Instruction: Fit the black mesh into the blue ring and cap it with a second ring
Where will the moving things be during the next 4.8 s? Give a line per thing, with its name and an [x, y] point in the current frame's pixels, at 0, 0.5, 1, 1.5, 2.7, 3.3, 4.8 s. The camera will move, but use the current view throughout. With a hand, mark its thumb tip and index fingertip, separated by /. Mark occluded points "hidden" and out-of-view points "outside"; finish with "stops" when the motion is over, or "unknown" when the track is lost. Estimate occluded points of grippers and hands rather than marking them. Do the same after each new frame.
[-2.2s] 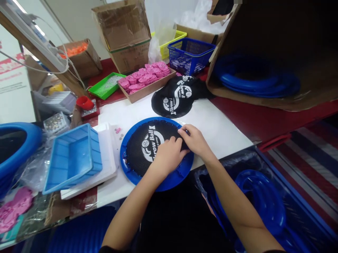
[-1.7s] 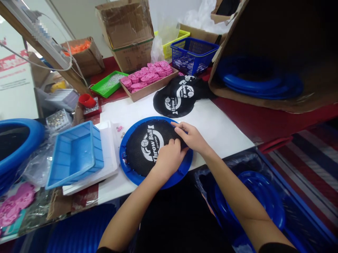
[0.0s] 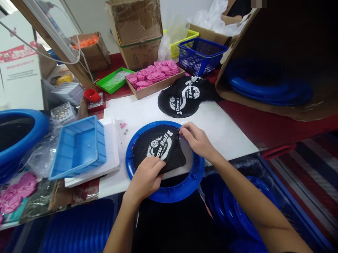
blue plastic ring: [165, 161] [167, 161] [168, 159] [168, 159] [171, 148] [167, 150] [169, 156]
black Throw Ball mesh disc: [160, 149] [161, 149] [161, 147] [161, 147] [170, 137] [167, 141] [168, 144]
left hand: [157, 171]/[165, 170] [156, 175]/[165, 172] [145, 167]/[156, 164] [161, 166]/[166, 164] [168, 152]/[168, 153] [183, 159]/[183, 158] [145, 148]/[152, 141]
right hand: [182, 128]/[180, 132] [183, 133]/[180, 128] [184, 134]/[181, 135] [183, 144]/[180, 146] [192, 143]/[185, 142] [193, 128]/[197, 136] [177, 177]/[170, 175]

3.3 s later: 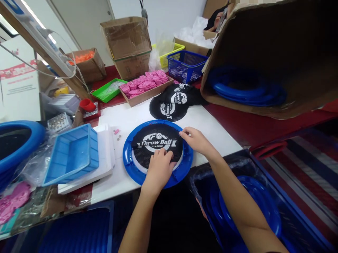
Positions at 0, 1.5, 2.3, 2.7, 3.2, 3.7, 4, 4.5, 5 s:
blue plastic ring: [158, 153] [159, 159] [167, 150] [167, 149] [160, 153] [156, 156] stops
black Throw Ball mesh disc: [157, 145] [158, 147] [160, 140] [160, 141] [156, 146] [151, 151] [151, 150] [153, 153] [153, 153]
left hand: [173, 161]/[173, 160] [137, 153]/[144, 146] [165, 157]/[167, 159] [156, 163]/[158, 157] [141, 164]/[148, 162] [143, 179]/[148, 179] [145, 179]/[149, 174] [145, 178]/[149, 176] [143, 179]/[147, 179]
right hand: [180, 132]/[185, 138] [166, 178]/[158, 176] [173, 152]/[170, 155] [171, 159]/[168, 160] [173, 163]/[166, 165] [171, 159]/[163, 161] [175, 161]/[166, 165] [176, 172]/[173, 175] [182, 171]/[176, 174]

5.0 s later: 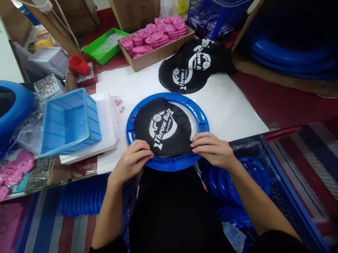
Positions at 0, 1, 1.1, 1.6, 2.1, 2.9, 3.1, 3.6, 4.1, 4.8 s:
blue plastic ring: [168, 131] [167, 137] stops
black Throw Ball mesh disc: [163, 129] [164, 133] stops
left hand: [151, 156]/[155, 156] [156, 170]/[159, 174] [156, 171]/[159, 174] [157, 170]/[160, 173] [154, 168]/[161, 171] [156, 172]/[162, 174] [156, 171]/[163, 173] [156, 172]/[163, 174] [160, 169]/[164, 171] [170, 165]/[174, 165]
right hand: [195, 150]/[190, 153] [201, 151]/[198, 156] [201, 151]/[199, 157] [203, 154]/[197, 157] [191, 162]/[184, 160] [182, 157]/[179, 157] [182, 155]/[180, 158] [187, 157]/[186, 161] [191, 156]/[187, 159] [190, 156]/[188, 159]

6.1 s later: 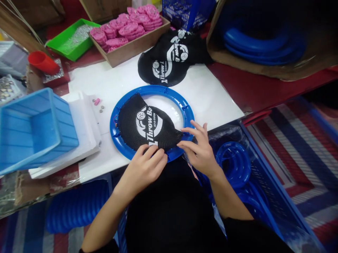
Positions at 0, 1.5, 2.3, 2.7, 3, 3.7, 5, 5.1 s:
blue plastic ring: [152, 125] [153, 126] [158, 122] [159, 122] [159, 124] [153, 123] [147, 129] [146, 129]
black Throw Ball mesh disc: [147, 126] [147, 127] [153, 124] [154, 123] [153, 124] [147, 122] [143, 122] [143, 121]
left hand: [163, 158]/[166, 156] [168, 153]/[172, 149] [175, 154]/[178, 153] [177, 154]/[177, 153] [181, 148]/[183, 146] [161, 151]/[172, 144] [157, 148]/[154, 143] [155, 148]/[153, 143]
right hand: [183, 144]/[178, 147] [180, 143]/[172, 141] [193, 146]/[180, 143] [191, 146]/[179, 144] [191, 145]/[183, 144] [195, 135]/[186, 133] [176, 129]/[166, 126] [177, 127]/[166, 124]

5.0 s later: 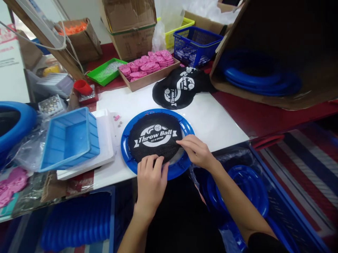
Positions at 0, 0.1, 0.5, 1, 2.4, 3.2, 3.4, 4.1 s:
left hand: [166, 163]/[164, 158] [164, 163]/[163, 158] [155, 164]/[159, 161] [146, 172]/[150, 169] [156, 172]/[159, 172] [159, 176]/[163, 174] [158, 176]/[163, 173] [161, 173]/[170, 173]
right hand: [183, 146]/[175, 143] [184, 145]/[176, 141] [170, 160]/[163, 159] [162, 153]/[163, 158] [174, 167]/[165, 167] [174, 172]/[169, 174] [174, 172]/[170, 173] [176, 172]/[172, 177]

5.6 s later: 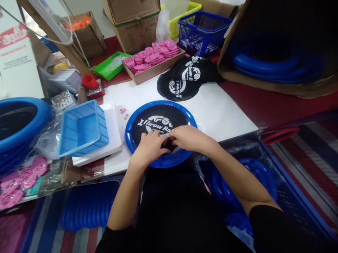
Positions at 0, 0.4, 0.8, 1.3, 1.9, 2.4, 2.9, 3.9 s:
left hand: [167, 148]/[163, 143] [160, 148]/[159, 143] [151, 149]/[155, 146] [157, 157]/[161, 155] [155, 158]/[158, 159] [159, 159]/[160, 156] [157, 160]/[162, 162] [160, 166]/[166, 166]
right hand: [174, 141]/[174, 143] [174, 132]/[174, 135] [166, 159]/[163, 143] [180, 147]/[172, 146] [183, 155]/[179, 157] [183, 156]/[180, 159] stops

